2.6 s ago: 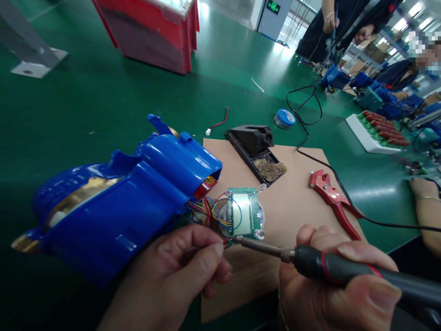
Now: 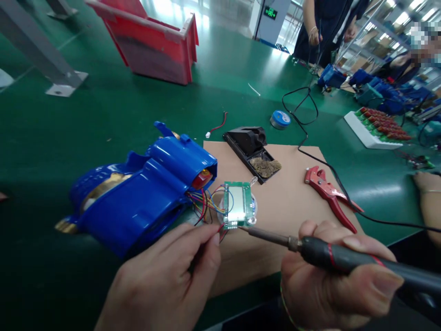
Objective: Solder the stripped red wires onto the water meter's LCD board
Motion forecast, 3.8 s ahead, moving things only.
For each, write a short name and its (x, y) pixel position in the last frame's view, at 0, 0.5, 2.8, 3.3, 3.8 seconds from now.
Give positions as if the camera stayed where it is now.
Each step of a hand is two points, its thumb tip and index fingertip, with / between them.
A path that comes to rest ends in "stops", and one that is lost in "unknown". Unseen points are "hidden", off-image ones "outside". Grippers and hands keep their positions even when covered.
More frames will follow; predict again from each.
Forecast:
black and red soldering iron: (338, 257) (323, 266) (306, 258) stops
long red and black wire with white connector: (221, 232) (206, 269) (204, 278) stops
left hand: (213, 239)/(218, 233) (213, 229)/(212, 240) (211, 232)/(210, 247) unknown
right hand: (384, 282)/(351, 243) (342, 286)/(326, 253) (338, 282)/(322, 252) (336, 279)/(322, 254) (343, 281)/(326, 249)

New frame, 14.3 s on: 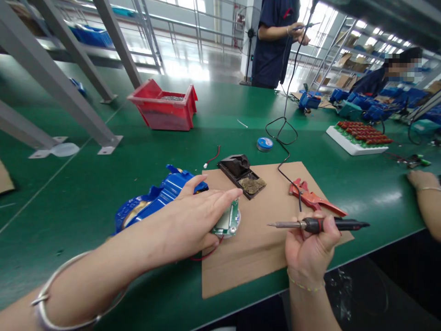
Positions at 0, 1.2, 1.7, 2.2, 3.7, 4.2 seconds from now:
black and red soldering iron: (318, 224) (314, 211) hidden hidden (313, 212) (316, 215)
blue water meter housing: (155, 200) (169, 218) (167, 216) (174, 209) (173, 186) (173, 186)
left hand: (213, 233)/(240, 197) (169, 249)/(162, 195) (167, 243)/(158, 201) (172, 238)/(165, 199) (216, 226)/(247, 211) (223, 219)/(238, 220)
right hand: (330, 216)/(316, 221) (325, 201)/(314, 206) unknown

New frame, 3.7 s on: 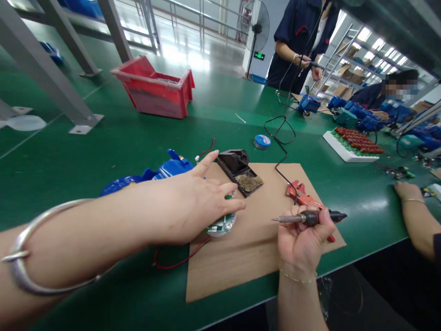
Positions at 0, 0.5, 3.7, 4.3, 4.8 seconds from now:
black and red soldering iron: (310, 218) (314, 220) (319, 128) (329, 160) (339, 194)
green LCD circuit board: (222, 221) (221, 225) (211, 211) stops
left hand: (203, 226)/(239, 211) (212, 219)/(229, 221) unknown
right hand: (326, 207)/(313, 214) (330, 210)/(317, 217) (366, 104)/(332, 139) (353, 151)/(333, 165) (341, 183)/(329, 185)

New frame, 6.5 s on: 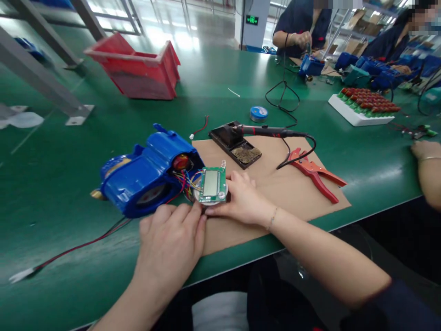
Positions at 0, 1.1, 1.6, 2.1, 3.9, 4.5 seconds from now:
red and black meter lead with stripped ends: (176, 199) hidden (179, 201) (185, 192) (167, 191) (127, 230)
right hand: (204, 213)/(210, 193) (220, 208)/(223, 208) (226, 204)/(224, 199) (224, 197)/(221, 201) (198, 251)/(185, 246) (191, 263)/(181, 253)

